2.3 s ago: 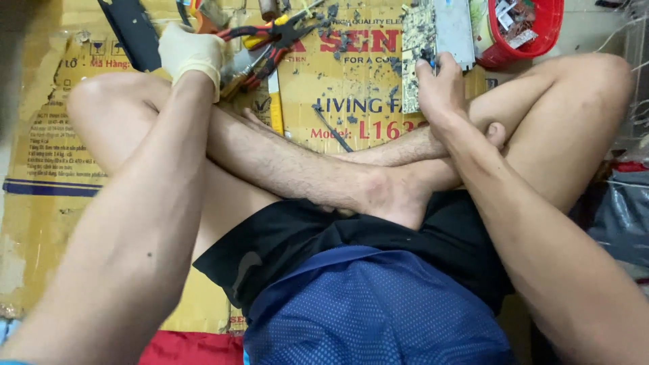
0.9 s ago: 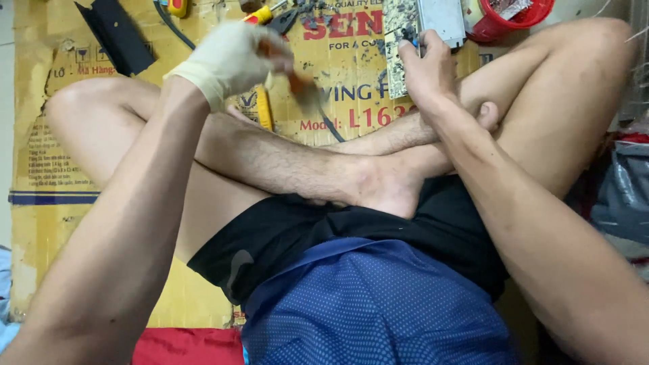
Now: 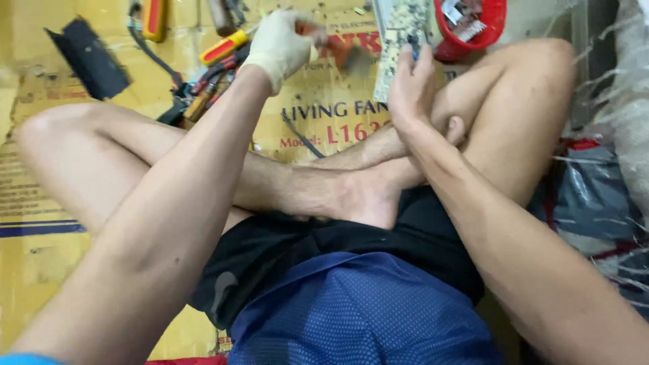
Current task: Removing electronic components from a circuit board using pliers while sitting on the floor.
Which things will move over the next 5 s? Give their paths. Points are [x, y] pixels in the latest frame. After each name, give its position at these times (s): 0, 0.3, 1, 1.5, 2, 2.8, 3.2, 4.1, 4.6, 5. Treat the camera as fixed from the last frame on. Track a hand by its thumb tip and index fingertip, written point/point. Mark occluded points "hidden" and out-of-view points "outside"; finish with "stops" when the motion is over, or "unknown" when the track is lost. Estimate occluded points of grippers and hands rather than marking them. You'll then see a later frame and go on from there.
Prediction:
orange-handled paintbrush: [337, 49] [328, 104] [309, 29] outside [217, 4] [78, 44] stops
narrow circuit board: [402, 49] [400, 50] [398, 45] [388, 50] [339, 92] [350, 89] [348, 93] [339, 104] stops
red and black pliers: [221, 77] [221, 77] [221, 77] [221, 77] [221, 77] [255, 58] stops
small wooden-handled screwdriver: [201, 101] [201, 101] [201, 101] [201, 101] hidden hidden hidden [307, 117] [317, 120] [319, 118]
left hand: [320, 43]/[319, 35] [306, 85]/[314, 82] [289, 30]/[288, 27] outside [180, 58]/[147, 40] [258, 98]/[262, 100] [234, 109]/[219, 102] [305, 112]/[310, 109] [317, 120]/[325, 113] [314, 118]/[324, 115]
right hand: [409, 49]/[412, 48] [410, 46]/[415, 43] [405, 52]/[404, 61] [395, 57]/[401, 57] [364, 79]/[362, 57] [355, 102]/[351, 76] [350, 106]/[352, 82] [342, 115]/[348, 97] stops

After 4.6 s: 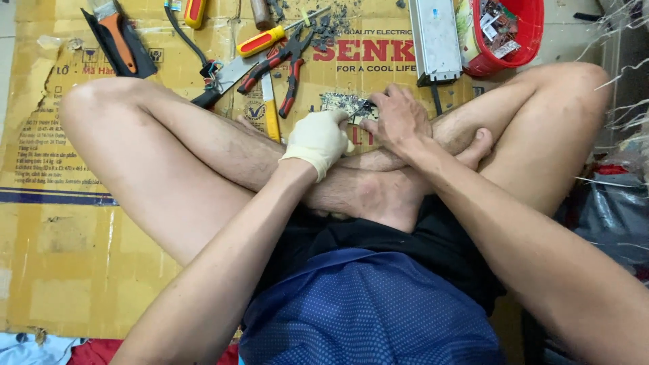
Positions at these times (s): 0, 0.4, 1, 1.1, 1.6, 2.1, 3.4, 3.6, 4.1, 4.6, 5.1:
small wooden-handled screwdriver: [345, 122] [347, 120] [358, 117] [360, 116] [352, 118] [352, 118] [361, 118] hidden hidden hidden hidden
left hand: [345, 122]/[352, 116] [342, 119]/[351, 117] [371, 112]/[375, 112] [356, 123]/[360, 116] [348, 121]/[355, 111] [346, 119]/[356, 109] [355, 127]/[365, 113] [368, 121]/[374, 118] [378, 117]/[378, 122] [375, 117]/[379, 122] [373, 107]/[381, 100]
right hand: [364, 121]/[372, 103] [366, 122]/[373, 103] [374, 120]/[383, 103] [374, 123]/[383, 106] [367, 118]/[376, 101] [369, 120]/[376, 102] [373, 117]/[391, 102] [381, 115]/[394, 102] [385, 107]/[397, 94] [380, 111]/[394, 99] [379, 97]/[391, 89]

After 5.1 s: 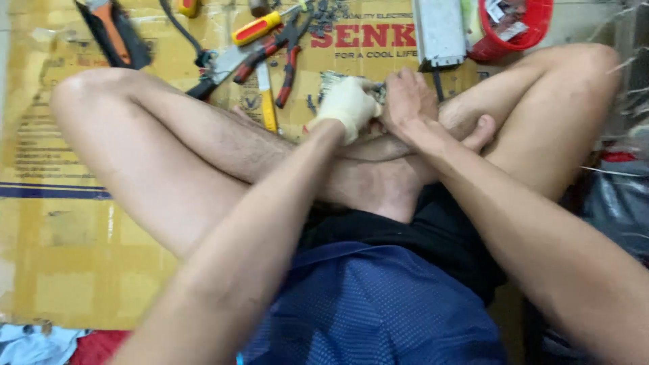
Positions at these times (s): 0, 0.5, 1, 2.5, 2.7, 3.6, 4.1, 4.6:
left hand: [374, 99]/[382, 92] [354, 115]/[358, 106] [360, 143]/[369, 107] [378, 127]/[373, 99] [371, 102]/[376, 103] [357, 113]/[361, 109] [361, 113]/[363, 108] [362, 121]/[366, 97]
right hand: [381, 89]/[393, 81] [373, 102]/[389, 89] [398, 85]/[391, 87] [389, 114]/[395, 93] [391, 112]/[397, 98] [376, 89]/[386, 91] [380, 85]/[384, 95] [414, 64]/[417, 58]

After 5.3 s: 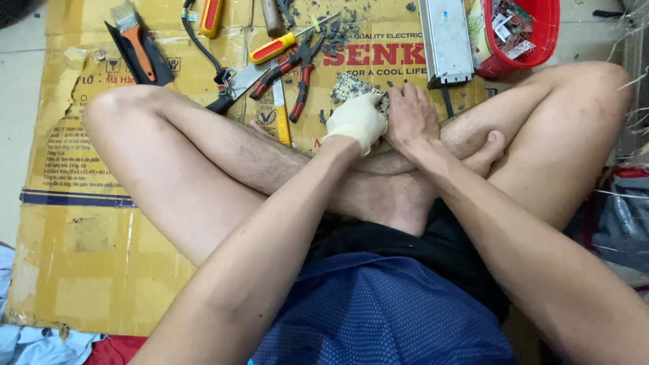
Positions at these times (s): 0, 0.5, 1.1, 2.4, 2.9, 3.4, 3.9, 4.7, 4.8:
narrow circuit board: [372, 98] [372, 100] [374, 101] [415, 86] [422, 76] [419, 77] [422, 76] [406, 81] [415, 77]
red and black pliers: [300, 63] [300, 63] [300, 63] [307, 68] [376, 97] [385, 105] [390, 106] [377, 98] [391, 102]
small wooden-handled screwdriver: hidden [370, 112] [368, 114] [412, 97] stops
left hand: [378, 115]/[382, 101] [369, 120]/[374, 115] [371, 121]/[374, 114] [296, 85]/[289, 81] [368, 121]/[352, 130] [373, 129]/[367, 131] [385, 132]/[372, 143] [368, 126]/[351, 134] [406, 122]/[396, 131]
right hand: [397, 117]/[395, 100] [382, 117]/[393, 96] [391, 96]/[394, 98] [427, 62]/[397, 76] [428, 67]/[403, 64] [427, 64]/[404, 65] [433, 65]/[417, 64] [411, 66]/[402, 83] [414, 62]/[411, 83]

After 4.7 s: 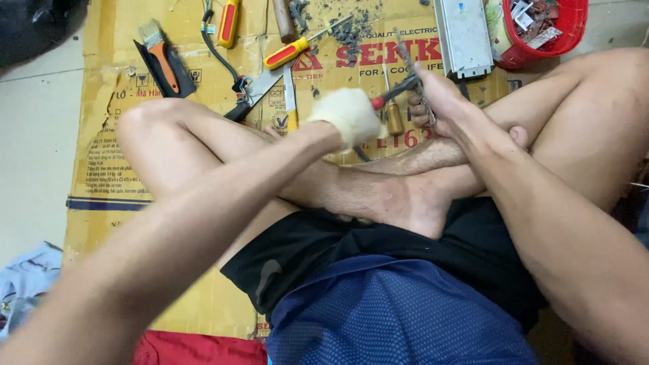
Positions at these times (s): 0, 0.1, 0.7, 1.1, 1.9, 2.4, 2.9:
narrow circuit board: [416, 81] [424, 76] [426, 91] [389, 77] [389, 77] [401, 74] [391, 97]
red and black pliers: [381, 101] [394, 105] [412, 102] [369, 95] [318, 93] [293, 78] [293, 78]
small wooden-handled screwdriver: [391, 107] [391, 107] [391, 107] [391, 107] [391, 107] [391, 107] [325, 108]
left hand: [375, 129]/[358, 138] [412, 124]/[405, 133] [414, 101]/[418, 127] [354, 117]/[352, 110] [324, 112]/[306, 101] [332, 97]/[316, 78] [338, 93]/[336, 107]
right hand: [420, 66]/[411, 83] [422, 61]/[420, 83] [423, 59]/[407, 78] [415, 72]/[401, 71] [419, 51]/[414, 60] [431, 66]/[420, 71] [412, 90]/[413, 89]

